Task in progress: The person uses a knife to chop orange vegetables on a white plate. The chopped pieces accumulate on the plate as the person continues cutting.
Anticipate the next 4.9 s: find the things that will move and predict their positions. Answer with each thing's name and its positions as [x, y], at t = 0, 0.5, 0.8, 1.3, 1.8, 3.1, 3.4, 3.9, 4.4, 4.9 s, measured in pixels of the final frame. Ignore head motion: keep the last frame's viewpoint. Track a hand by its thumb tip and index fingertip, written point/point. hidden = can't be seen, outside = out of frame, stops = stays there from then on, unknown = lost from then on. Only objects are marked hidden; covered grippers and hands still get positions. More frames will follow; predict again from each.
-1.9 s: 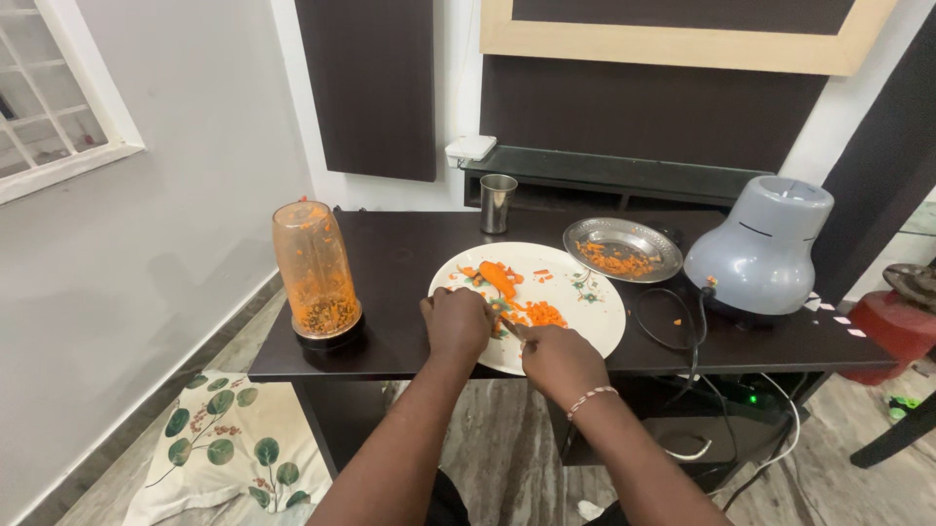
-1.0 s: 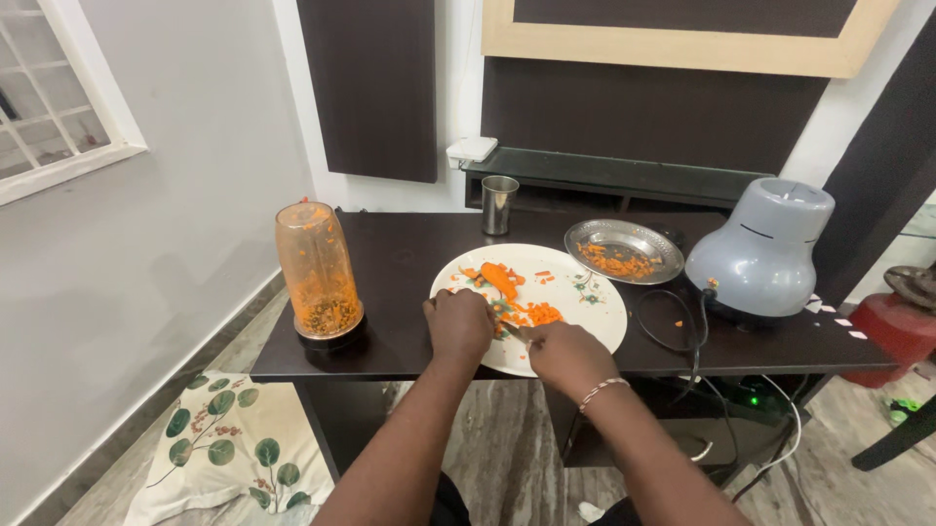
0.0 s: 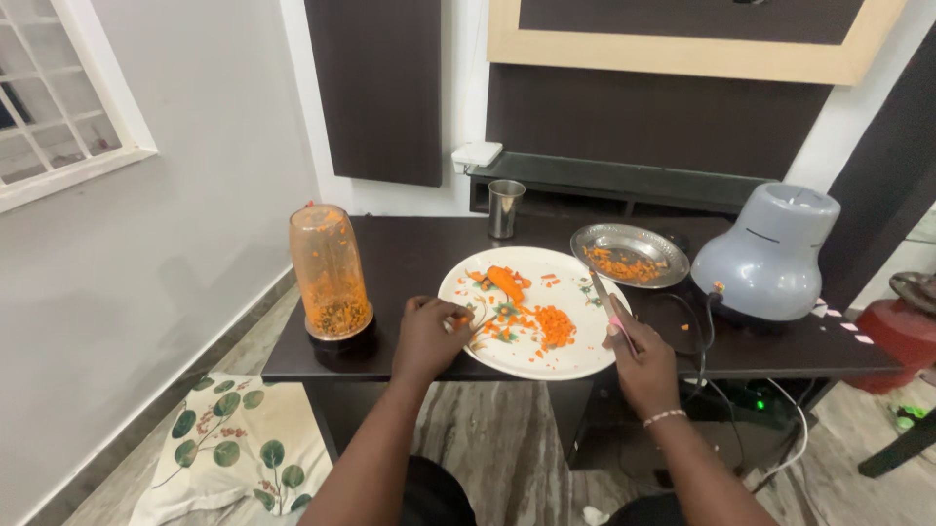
pink-handled knife: [611, 311] [531, 344] [540, 324] [537, 329] [555, 322] [588, 321] [543, 349] [548, 344] [552, 385] [563, 349]
right hand: [613, 336]/[615, 301] [549, 358]/[537, 342] [557, 334]/[546, 320] [553, 337]/[538, 327] [574, 333]/[561, 322] [596, 327]/[605, 319] [537, 351]/[562, 323] [547, 358]/[562, 335] [559, 405]/[551, 364] [570, 364]/[565, 351]

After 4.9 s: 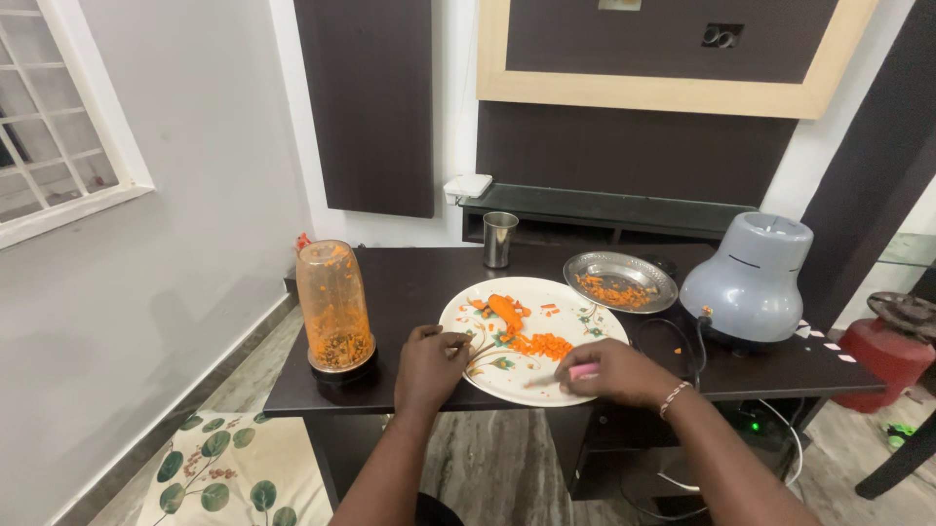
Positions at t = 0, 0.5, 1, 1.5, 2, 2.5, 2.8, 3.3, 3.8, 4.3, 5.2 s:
pink-handled knife: [560, 377] [688, 240] [526, 334] [510, 358] [507, 356] [505, 353] [508, 352] [509, 353] [511, 355] [512, 331] [497, 356]
left hand: [467, 348]/[465, 335] [466, 351]/[465, 337] [475, 362]/[470, 338] [476, 368]/[470, 351] [480, 369]/[479, 351] [472, 351]/[461, 355] [474, 348]/[460, 351] [481, 367]/[479, 352] [476, 356]/[475, 338] [479, 358]/[468, 348] [473, 354]/[467, 347]
right hand: [568, 392]/[562, 380] [662, 267]/[666, 262] [546, 348]/[539, 343] [527, 366]/[520, 357] [521, 361]/[519, 355] [517, 359]/[521, 355] [518, 358]/[524, 354] [518, 358]/[523, 353] [519, 359]/[522, 354] [529, 353]/[520, 334] [510, 367]/[488, 351]

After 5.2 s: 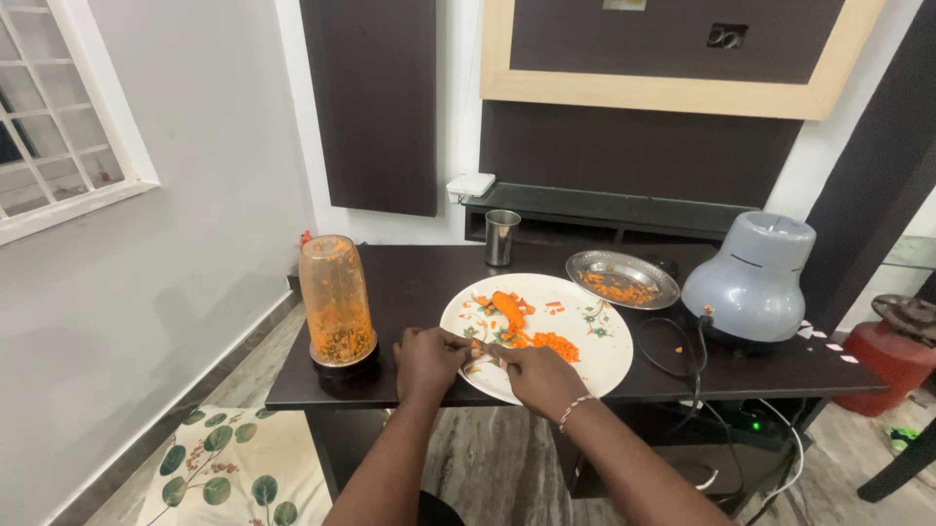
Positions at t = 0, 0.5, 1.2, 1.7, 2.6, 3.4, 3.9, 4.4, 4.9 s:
pink-handled knife: [497, 354] [495, 359] [521, 346] [510, 351] [503, 346] [503, 346] [504, 349] [505, 359] [502, 347]
right hand: [511, 364]/[489, 349] [504, 365]/[491, 353] [537, 357]/[532, 349] [528, 363]/[519, 354] [517, 367]/[504, 350] [521, 369]/[510, 351] [520, 368]/[515, 359] [517, 374]/[504, 357] [520, 366]/[507, 349]

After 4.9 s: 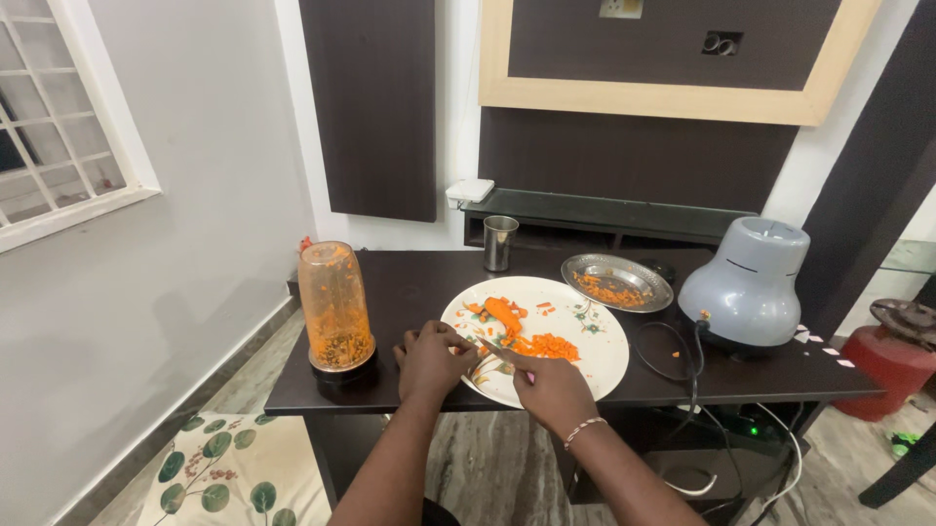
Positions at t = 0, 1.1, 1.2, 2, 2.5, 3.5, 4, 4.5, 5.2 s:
pink-handled knife: [500, 352] [500, 358] [497, 356] [501, 355] [500, 354] [517, 336] [516, 348] [520, 351] [524, 349]
left hand: [475, 354]/[466, 352] [473, 353]/[465, 354] [474, 354]/[466, 354] [476, 353]/[466, 350] [475, 353]/[466, 350] [481, 360]/[476, 349] [487, 361]/[479, 343] [492, 362]/[489, 354] [484, 356]/[476, 356]
right hand: [519, 372]/[505, 354] [515, 373]/[499, 357] [515, 373]/[499, 358] [516, 371]/[503, 356] [516, 370]/[506, 355] [529, 352]/[524, 334] [529, 363]/[523, 350] [529, 362]/[525, 348] [535, 361]/[531, 342]

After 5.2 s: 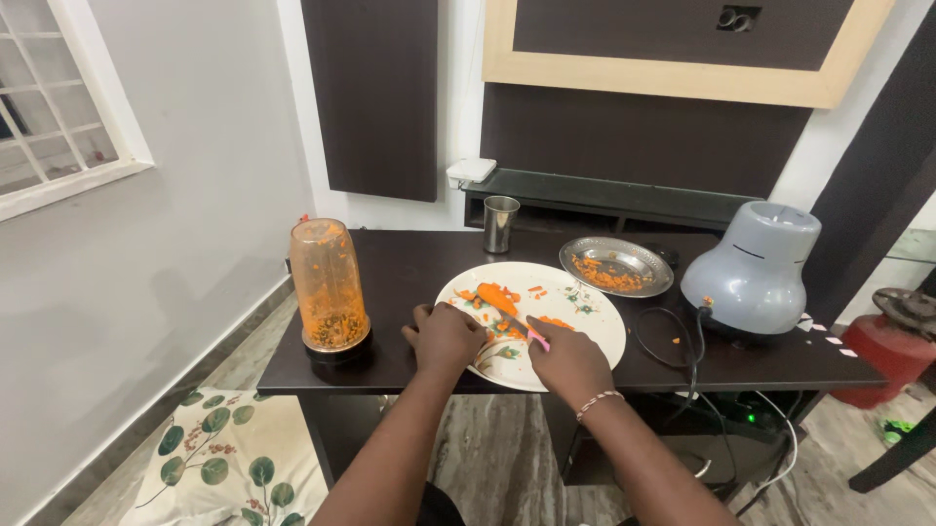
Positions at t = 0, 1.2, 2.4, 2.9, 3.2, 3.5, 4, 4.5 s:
pink-handled knife: [524, 329] [530, 328] [533, 343] stops
small carrot strip: [490, 336] [506, 337] [516, 340] hidden hidden hidden hidden hidden
left hand: [483, 335]/[475, 335] [500, 340]/[501, 336] [508, 339]/[505, 338] [508, 341]/[504, 342] [506, 339]/[502, 340] [508, 340]/[501, 341] [505, 337]/[500, 338] [508, 344]/[517, 337]
right hand: [534, 341]/[531, 322] [539, 343]/[537, 326] [551, 364]/[546, 359] [545, 362]/[547, 361] [548, 360]/[545, 359] [547, 366]/[534, 358] [544, 371]/[528, 359] [554, 363]/[548, 358]

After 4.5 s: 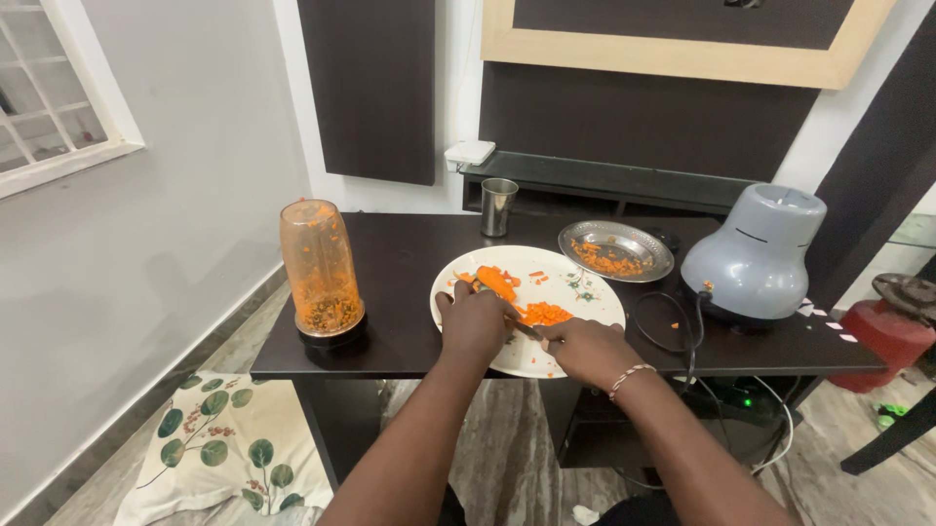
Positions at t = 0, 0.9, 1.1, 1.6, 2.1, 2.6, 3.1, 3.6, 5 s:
pink-handled knife: [531, 333] [543, 326] [527, 331] [523, 332] [508, 327] [511, 334] [510, 331] [512, 323] [516, 323]
left hand: [503, 329]/[512, 322] [497, 333]/[496, 320] [494, 326]/[495, 327] [490, 323]/[490, 323] [488, 327]/[485, 321] [489, 321]/[484, 322] [486, 319]/[483, 323] [488, 317]/[480, 322] [460, 325]/[460, 315]
right hand: [548, 348]/[542, 343] [558, 339]/[550, 329] [545, 346]/[536, 335] [548, 346]/[539, 343] [528, 348]/[520, 338] [531, 353]/[513, 342] [529, 349]/[519, 339] [529, 340]/[525, 337] [530, 337]/[523, 325]

